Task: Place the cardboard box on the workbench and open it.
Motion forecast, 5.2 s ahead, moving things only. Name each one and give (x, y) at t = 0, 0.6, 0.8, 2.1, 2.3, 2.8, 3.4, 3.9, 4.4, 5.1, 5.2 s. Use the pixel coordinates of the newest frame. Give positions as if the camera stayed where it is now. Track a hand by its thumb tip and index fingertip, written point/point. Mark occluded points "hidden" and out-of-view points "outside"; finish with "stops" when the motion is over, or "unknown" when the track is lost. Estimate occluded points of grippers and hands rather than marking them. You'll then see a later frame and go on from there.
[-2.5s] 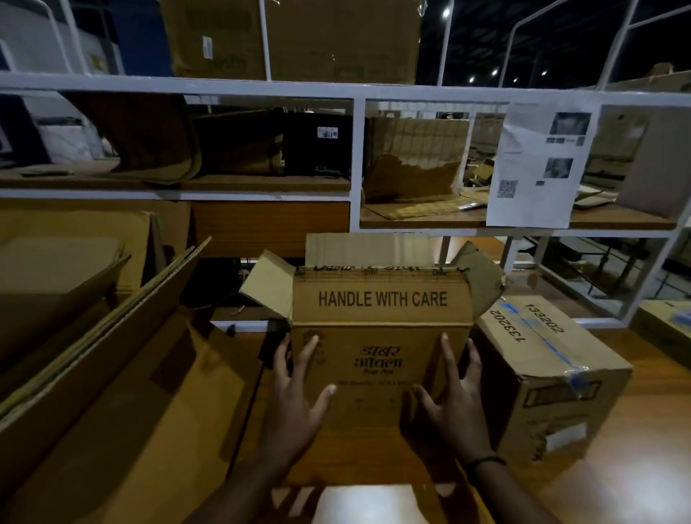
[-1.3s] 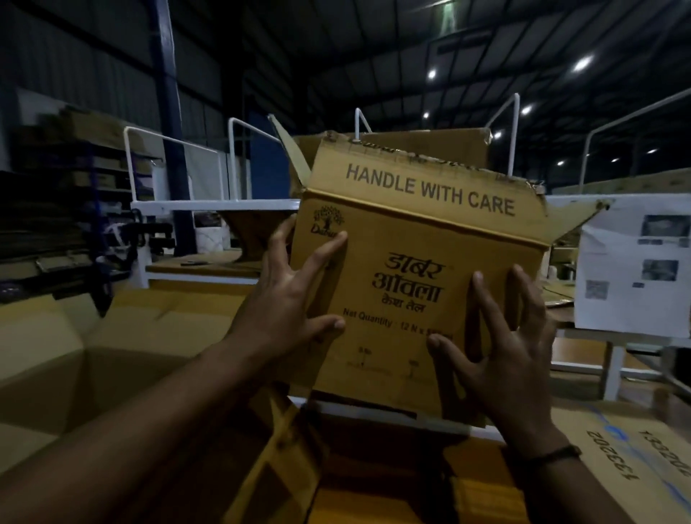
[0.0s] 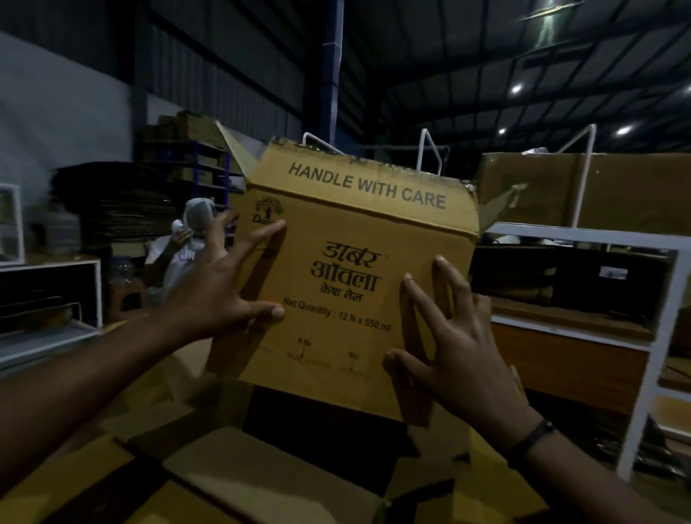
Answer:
Dabur Amla cardboard box marked HANDLE WITH CARE: (348, 286) (309, 349) (292, 376) (296, 409) (299, 411) (295, 408) (296, 410) (302, 410) (295, 412) (310, 418) (310, 418)
left hand: (282, 312)/(278, 220) (251, 377)/(234, 289) (235, 388)/(213, 299) (233, 406)/(253, 378) (236, 406)/(254, 381) (235, 408)/(249, 391) (233, 406)/(250, 387) (232, 409)/(247, 393) (220, 414)/(240, 397) (281, 411)/(299, 361) (315, 410)/(325, 352)
right hand: (392, 357)/(408, 278) (341, 433)/(355, 342) (319, 436)/(350, 357) (288, 423)/(353, 405) (299, 429)/(362, 418) (301, 385)/(339, 357) (330, 403)/(365, 373) (356, 394)/(388, 398) (344, 405)/(382, 378) (378, 417)/(396, 385) (384, 418)/(401, 379)

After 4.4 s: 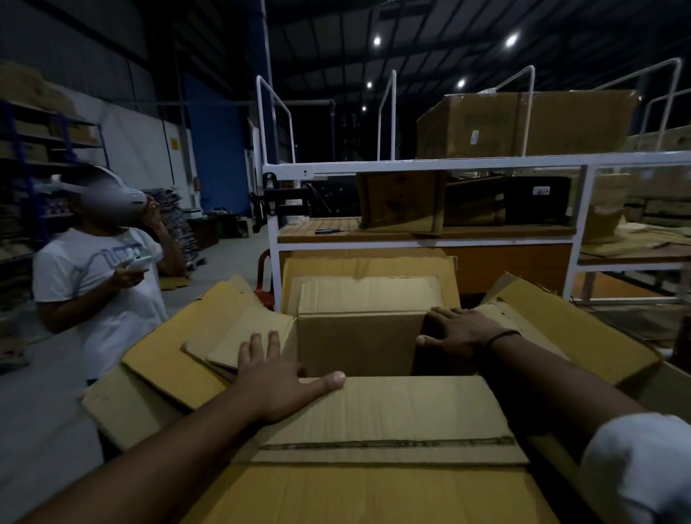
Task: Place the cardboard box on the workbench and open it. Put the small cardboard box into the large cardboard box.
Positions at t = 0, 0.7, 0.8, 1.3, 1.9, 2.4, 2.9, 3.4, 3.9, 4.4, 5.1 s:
Dabur Amla cardboard box marked HANDLE WITH CARE: (364, 362) (381, 361) (381, 361) (381, 361) (381, 361) hidden hidden hidden hidden hidden hidden
left hand: (342, 376)/(309, 366) (409, 349)/(365, 311) (432, 340)/(395, 295) (611, 267)/(583, 240) outside outside outside outside/(687, 323) outside/(655, 377) outside/(662, 372) outside/(653, 385)
right hand: (415, 338)/(427, 308) (467, 332)/(462, 305) (478, 330)/(471, 297) (656, 287)/(655, 238) outside outside outside outside outside outside outside

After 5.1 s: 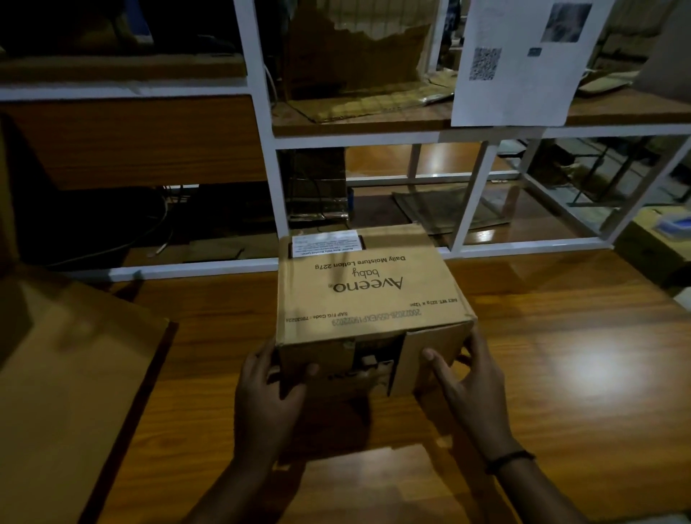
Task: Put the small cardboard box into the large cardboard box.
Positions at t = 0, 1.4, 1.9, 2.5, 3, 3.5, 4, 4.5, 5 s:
small Aveeno Baby cardboard box: (373, 313) (366, 295) (370, 304) (370, 301) (363, 293) (360, 289) (357, 294) (354, 295) (347, 293)
left hand: (314, 372)/(277, 336) (337, 290)/(340, 264) (338, 291)/(341, 263) (359, 281)/(332, 218) (360, 333)/(362, 317) (387, 345)/(390, 285) (320, 283)/(276, 234) (311, 311)/(292, 326) (308, 325)/(291, 336)
right hand: (429, 355)/(456, 317) (346, 339)/(342, 287) (425, 290)/(443, 265) (434, 279)/(460, 237) (416, 306)/(406, 287) (391, 314)/(395, 297) (393, 315)/(396, 300) (383, 293)/(390, 311) (346, 233)/(372, 187)

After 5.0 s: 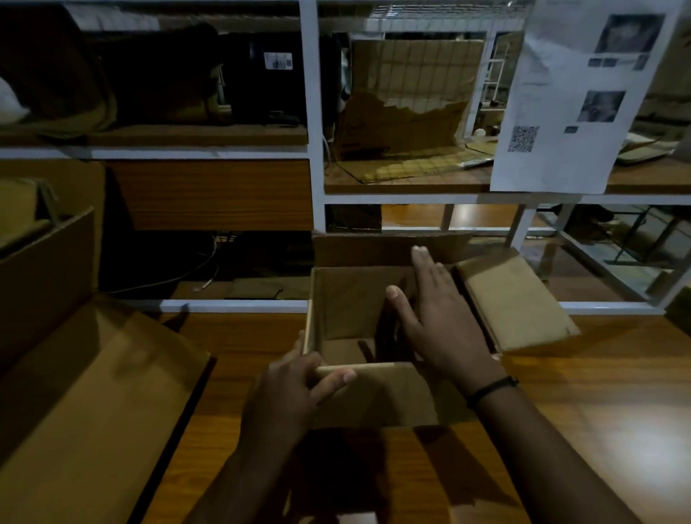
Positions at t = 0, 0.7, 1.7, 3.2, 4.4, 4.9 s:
small Aveeno Baby cardboard box: (389, 346) (392, 351) (395, 359) (388, 367) hidden outside
left hand: (351, 375)/(331, 383) (349, 376)/(327, 384) (291, 383)/(270, 371) (345, 434)/(345, 361) unknown
right hand: (391, 287)/(416, 246) (392, 283)/(400, 266) (536, 383)/(555, 379) (431, 399)/(438, 348) unknown

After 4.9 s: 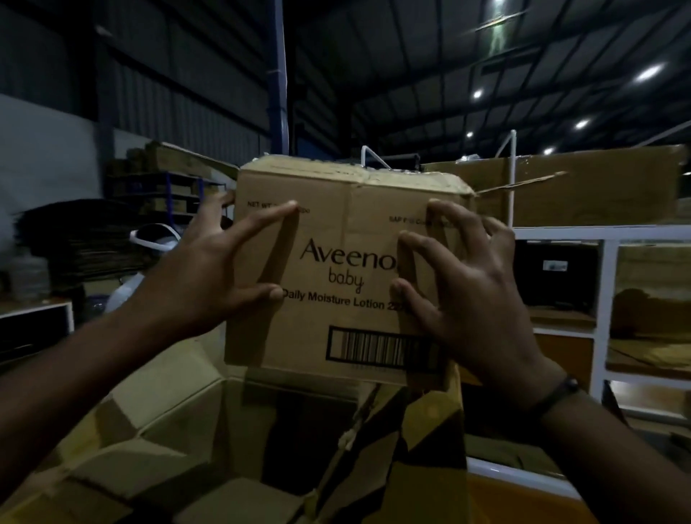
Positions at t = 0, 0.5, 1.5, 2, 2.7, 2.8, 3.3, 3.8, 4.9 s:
small Aveeno Baby cardboard box: (345, 276) (252, 317) (214, 379) (205, 380) (240, 387) (233, 393) (233, 441) (240, 445) (249, 435)
left hand: (276, 293)/(289, 199) (195, 328)/(199, 251) (171, 346)/(159, 282) (113, 249)/(174, 257) (185, 364)/(206, 359) (161, 371)/(203, 370) (166, 426)/(213, 403) (196, 438)/(213, 441) (201, 450)/(225, 418)
right hand: (401, 289)/(409, 237) (282, 335)/(286, 280) (239, 352)/(289, 299) (295, 284)/(286, 297) (230, 370)/(286, 368) (229, 379)/(284, 377) (231, 434)/(279, 436) (233, 443)/(273, 484) (224, 451)/(296, 442)

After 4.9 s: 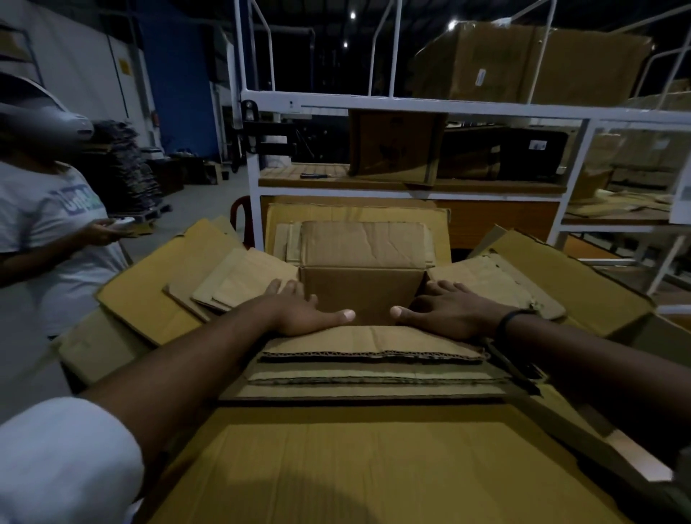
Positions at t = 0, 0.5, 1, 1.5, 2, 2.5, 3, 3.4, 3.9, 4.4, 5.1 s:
left hand: (354, 318)/(314, 300) (369, 319)/(333, 319) (368, 315)/(334, 315) (360, 315)/(349, 303) (360, 320)/(350, 318) (358, 317)/(351, 317) (365, 319)/(352, 325) (365, 320)/(352, 327) (364, 316)/(350, 322) (361, 310)/(347, 316) (350, 304)/(342, 311)
right hand: (392, 310)/(408, 302) (348, 308)/(367, 273) (357, 294)/(375, 268) (394, 306)/(412, 279) (371, 295)/(383, 255) (367, 303)/(380, 261) (383, 308)/(391, 304) (380, 295)/(390, 305) (367, 298)/(378, 299) (370, 300)/(383, 272) (364, 332)/(364, 328)

